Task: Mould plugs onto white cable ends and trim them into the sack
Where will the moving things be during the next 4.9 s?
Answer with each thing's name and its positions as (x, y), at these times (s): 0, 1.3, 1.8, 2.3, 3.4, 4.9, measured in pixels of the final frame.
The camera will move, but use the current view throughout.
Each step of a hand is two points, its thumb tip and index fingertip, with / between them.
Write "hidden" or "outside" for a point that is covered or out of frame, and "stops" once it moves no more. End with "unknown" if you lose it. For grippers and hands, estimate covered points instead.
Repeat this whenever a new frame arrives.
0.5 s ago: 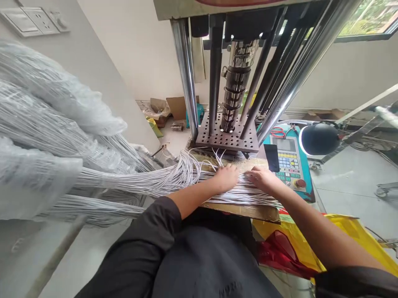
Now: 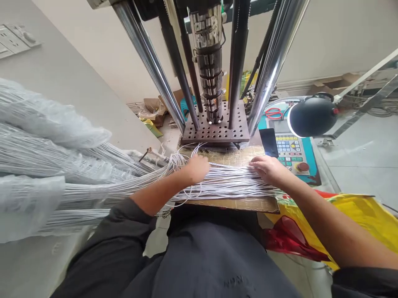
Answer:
bunch of white cables with green ends: hidden (245, 168) (249, 173) (288, 175) (335, 209) (222, 216)
left hand: (204, 172)/(207, 171) (264, 173)/(254, 173) (261, 168)/(249, 169) (302, 189)/(278, 180) (355, 224)/(326, 219) (231, 195)/(235, 207)
right hand: (253, 167)/(248, 168) (269, 189)/(263, 181) (276, 180)/(266, 169) (339, 217)/(299, 188) (371, 195)/(350, 187) (227, 162)/(222, 156)

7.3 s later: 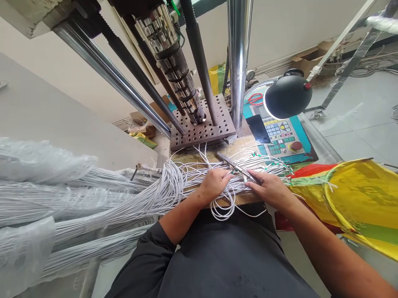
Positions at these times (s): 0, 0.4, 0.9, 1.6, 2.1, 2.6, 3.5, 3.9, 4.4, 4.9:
left hand: (233, 175)/(227, 183) (234, 179)/(232, 183) (233, 175)/(230, 181) (230, 171)/(225, 180) (229, 172)/(228, 178) (230, 168)/(230, 170) (218, 159)/(219, 167) (225, 168)/(221, 172) (227, 167)/(223, 170) (227, 164)/(224, 166)
right hand: (248, 182)/(243, 171) (247, 181)/(244, 170) (245, 182)/(244, 171) (239, 176)/(251, 181) (239, 176)/(252, 181) (240, 175)/(251, 181) (239, 175)/(252, 181) (240, 176)/(251, 180) (239, 175)/(252, 180) (241, 173)/(251, 177)

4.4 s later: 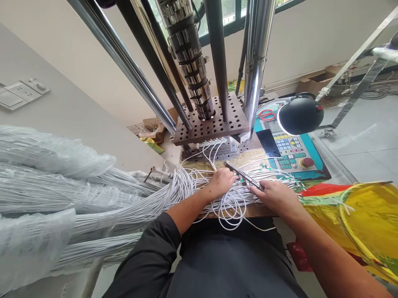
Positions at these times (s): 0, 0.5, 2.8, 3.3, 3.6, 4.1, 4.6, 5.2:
dark metal fixture bar: (244, 175) (245, 172) (255, 179) stops
bunch of white cables with moulded plugs: (211, 152) (211, 152) (212, 152) (208, 157) (158, 157) (181, 168) hidden hidden
dark metal fixture bar: hidden hidden hidden hidden (211, 155) (205, 157) (197, 157) (208, 152)
left hand: (237, 177)/(233, 181) (237, 174)/(234, 176) (214, 150)/(217, 152) (211, 157)/(210, 161) (153, 148)/(159, 147) (206, 174)/(202, 173) (187, 163)/(187, 166) (238, 175)/(241, 169)

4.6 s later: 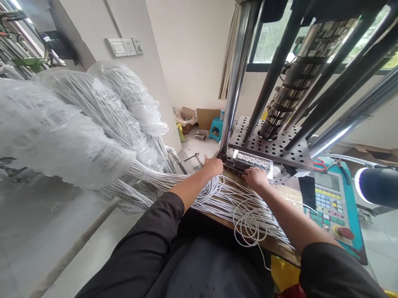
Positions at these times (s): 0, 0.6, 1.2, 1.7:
bunch of white cables with green ends: (249, 224) (250, 226) (257, 216) (247, 222)
dark metal fixture bar: (284, 217) (283, 216) (278, 208) (278, 213)
dark metal fixture bar: (238, 167) (255, 168) stops
left hand: (223, 166)/(220, 169) (269, 204)/(273, 200) (268, 196)/(275, 199) (268, 206)/(272, 201)
right hand: (243, 175)/(244, 176) (285, 231)/(287, 221) (284, 220)/(284, 215) (275, 222)/(279, 215)

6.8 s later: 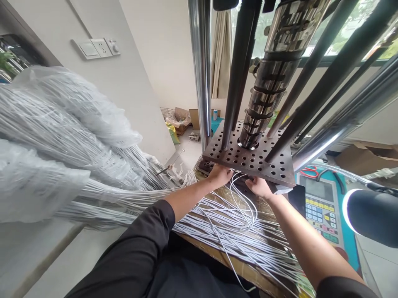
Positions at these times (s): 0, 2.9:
left hand: (231, 171)/(233, 169) (236, 180)/(238, 180)
right hand: (247, 180)/(240, 172) (255, 186)/(250, 173)

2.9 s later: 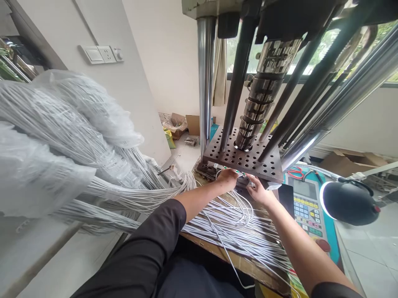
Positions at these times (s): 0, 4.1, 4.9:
left hand: (233, 180)/(234, 180) (183, 228)/(175, 215) (235, 244)/(236, 246)
right hand: (250, 185)/(245, 174) (249, 267)/(264, 263) (261, 244)/(257, 239)

